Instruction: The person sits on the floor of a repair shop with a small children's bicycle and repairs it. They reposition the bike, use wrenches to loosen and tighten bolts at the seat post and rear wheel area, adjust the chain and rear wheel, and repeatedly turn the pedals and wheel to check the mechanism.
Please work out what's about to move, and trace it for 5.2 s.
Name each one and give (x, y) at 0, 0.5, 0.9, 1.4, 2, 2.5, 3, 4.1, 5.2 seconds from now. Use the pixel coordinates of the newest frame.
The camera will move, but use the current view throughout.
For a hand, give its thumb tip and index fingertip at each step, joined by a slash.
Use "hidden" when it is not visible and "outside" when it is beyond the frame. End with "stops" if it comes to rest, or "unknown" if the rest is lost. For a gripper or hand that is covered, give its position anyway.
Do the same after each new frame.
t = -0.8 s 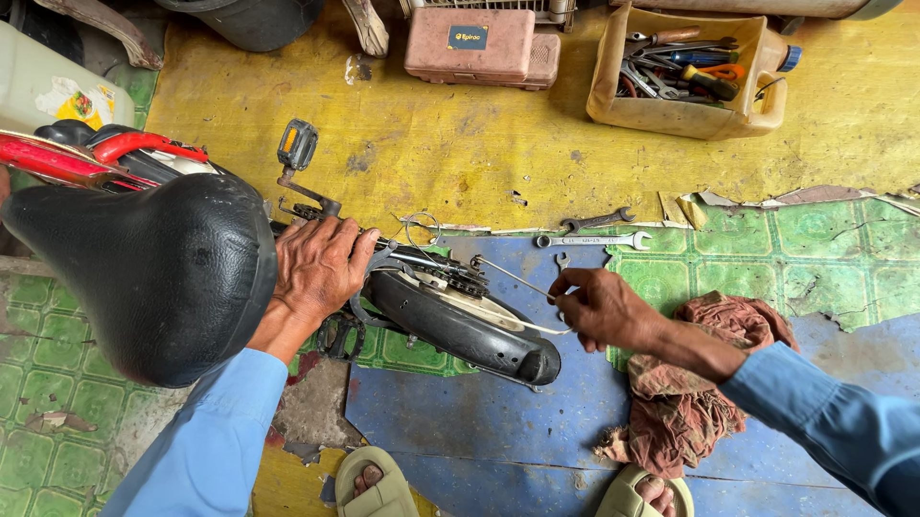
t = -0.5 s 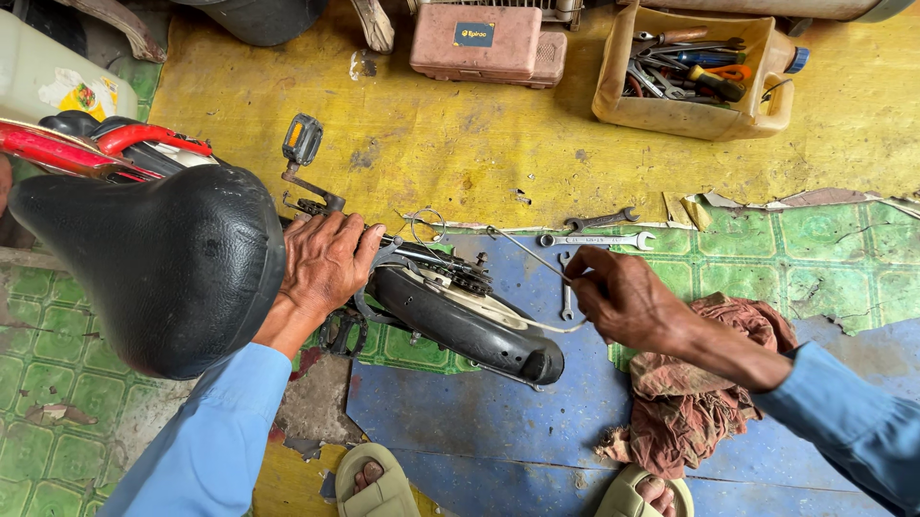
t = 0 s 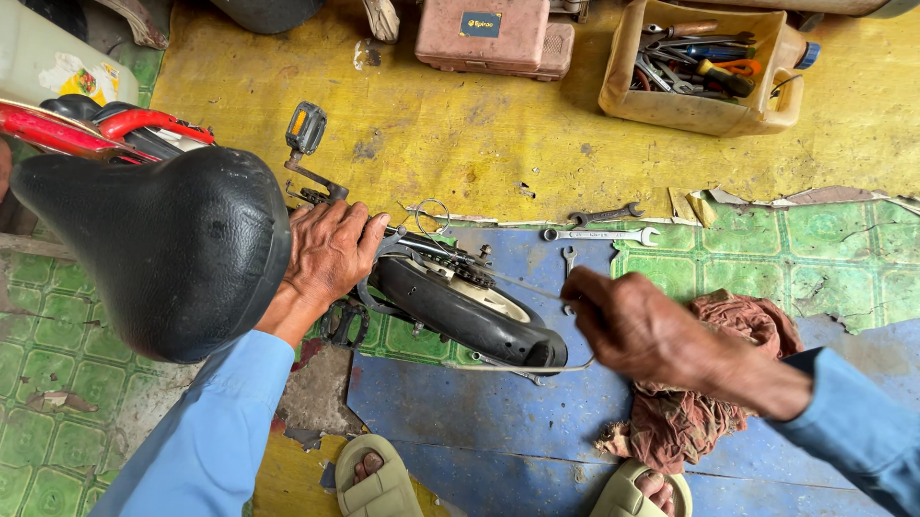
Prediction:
small red children's bicycle: (277, 230) (280, 228) (282, 226) (280, 227) (280, 225) (306, 222) (323, 214) (351, 215) (329, 224)
U-shaped metal fender stay: (561, 302) (535, 294) (534, 291) (533, 292) (530, 299) (528, 293) (530, 273) (545, 279) (529, 280)
left hand: (383, 220)/(364, 222) (383, 219)/(365, 221) (385, 219)/(365, 221) (384, 220)/(365, 221) (383, 220)/(365, 220) (399, 212)/(381, 209) (408, 208)/(388, 208) (415, 213)/(412, 199) (410, 220)/(407, 214)
right hand: (580, 314)/(573, 309) (544, 309)/(555, 299) (542, 307)/(550, 294) (542, 307)/(548, 296) (541, 316)/(549, 308) (539, 306)/(545, 306) (542, 289)/(543, 277) (556, 283)/(560, 281) (534, 284)/(542, 287)

